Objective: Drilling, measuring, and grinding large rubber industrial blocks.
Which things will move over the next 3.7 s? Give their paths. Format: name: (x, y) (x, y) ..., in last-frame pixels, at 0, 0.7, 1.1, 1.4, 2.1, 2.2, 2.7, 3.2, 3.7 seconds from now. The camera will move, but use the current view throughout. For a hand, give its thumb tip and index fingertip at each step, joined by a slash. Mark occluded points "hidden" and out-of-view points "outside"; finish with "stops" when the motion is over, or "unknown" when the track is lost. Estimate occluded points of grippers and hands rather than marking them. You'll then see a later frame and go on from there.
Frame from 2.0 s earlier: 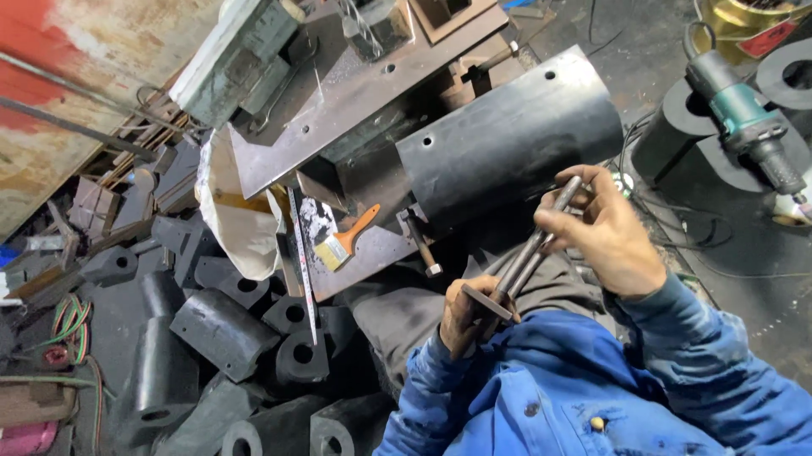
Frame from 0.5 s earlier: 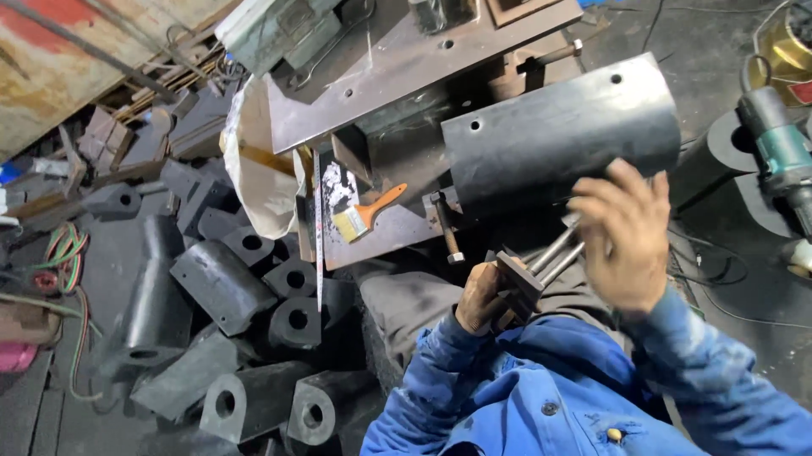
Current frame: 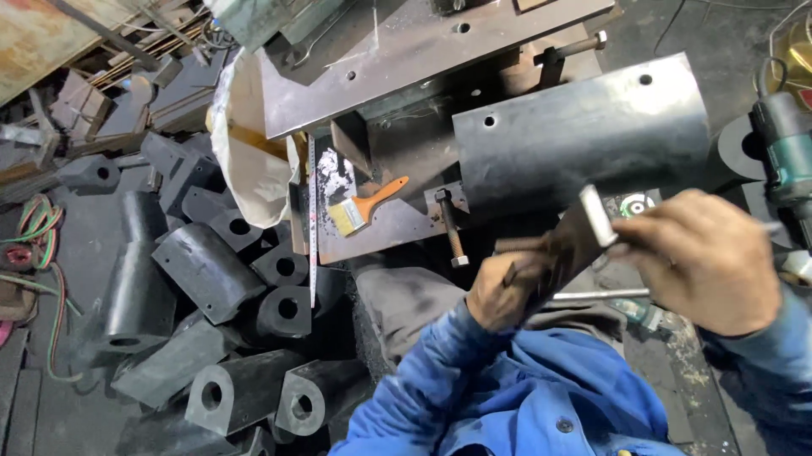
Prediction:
black rubber block with small drilled holes: (581, 142) (581, 142) (581, 142) (581, 142) (581, 142) (581, 142) (581, 142) (547, 156) (539, 157)
steel bar jig with pins: (558, 253) outside outside outside (572, 27) (553, 67) (561, 77) (560, 94) (547, 96)
left hand: (532, 266)/(546, 254) outside outside outside (552, 69)/(537, 31) (558, 93)/(534, 43) (552, 100)/(537, 77) (556, 88)/(539, 73) (535, 88)/(523, 92)
right hand: (627, 247)/(630, 216) outside outside (635, 0)/outside outside (622, 51)/(622, 10) (584, 112)/(657, 38) (586, 144)/(627, 87) (571, 139)/(634, 73)

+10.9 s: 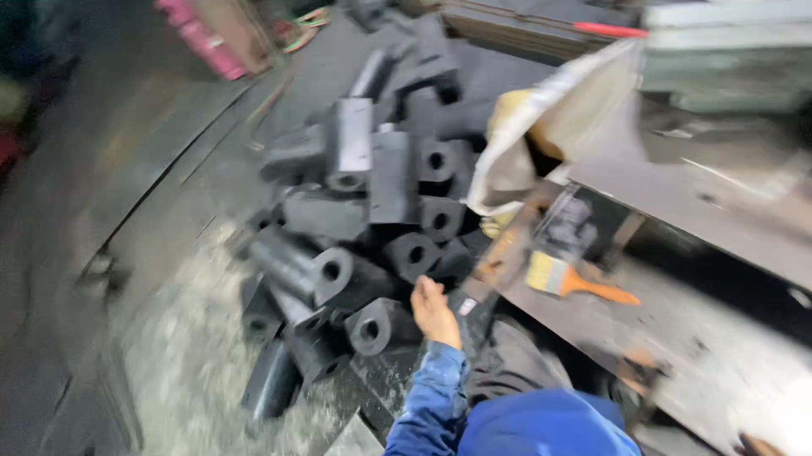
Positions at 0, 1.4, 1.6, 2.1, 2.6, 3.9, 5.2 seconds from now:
left hand: (427, 288)/(425, 282) outside outside outside outside outside outside
right hand: outside/(720, 437) outside outside outside outside outside outside

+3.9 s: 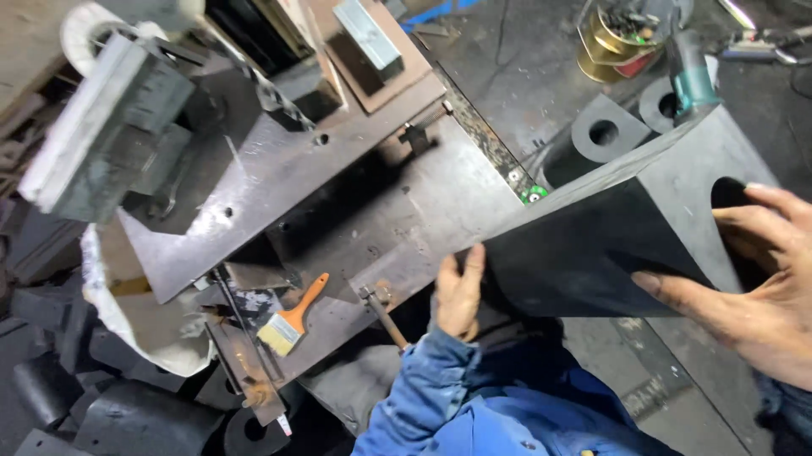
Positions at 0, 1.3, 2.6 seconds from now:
black rubber block with large bore: (628, 234) (444, 228) (488, 225)
left hand: (474, 242)/(473, 241) (367, 236)/(363, 206) (401, 243)/(392, 203)
right hand: (651, 292)/(694, 232) (424, 318)/(426, 254) (466, 301)/(482, 225)

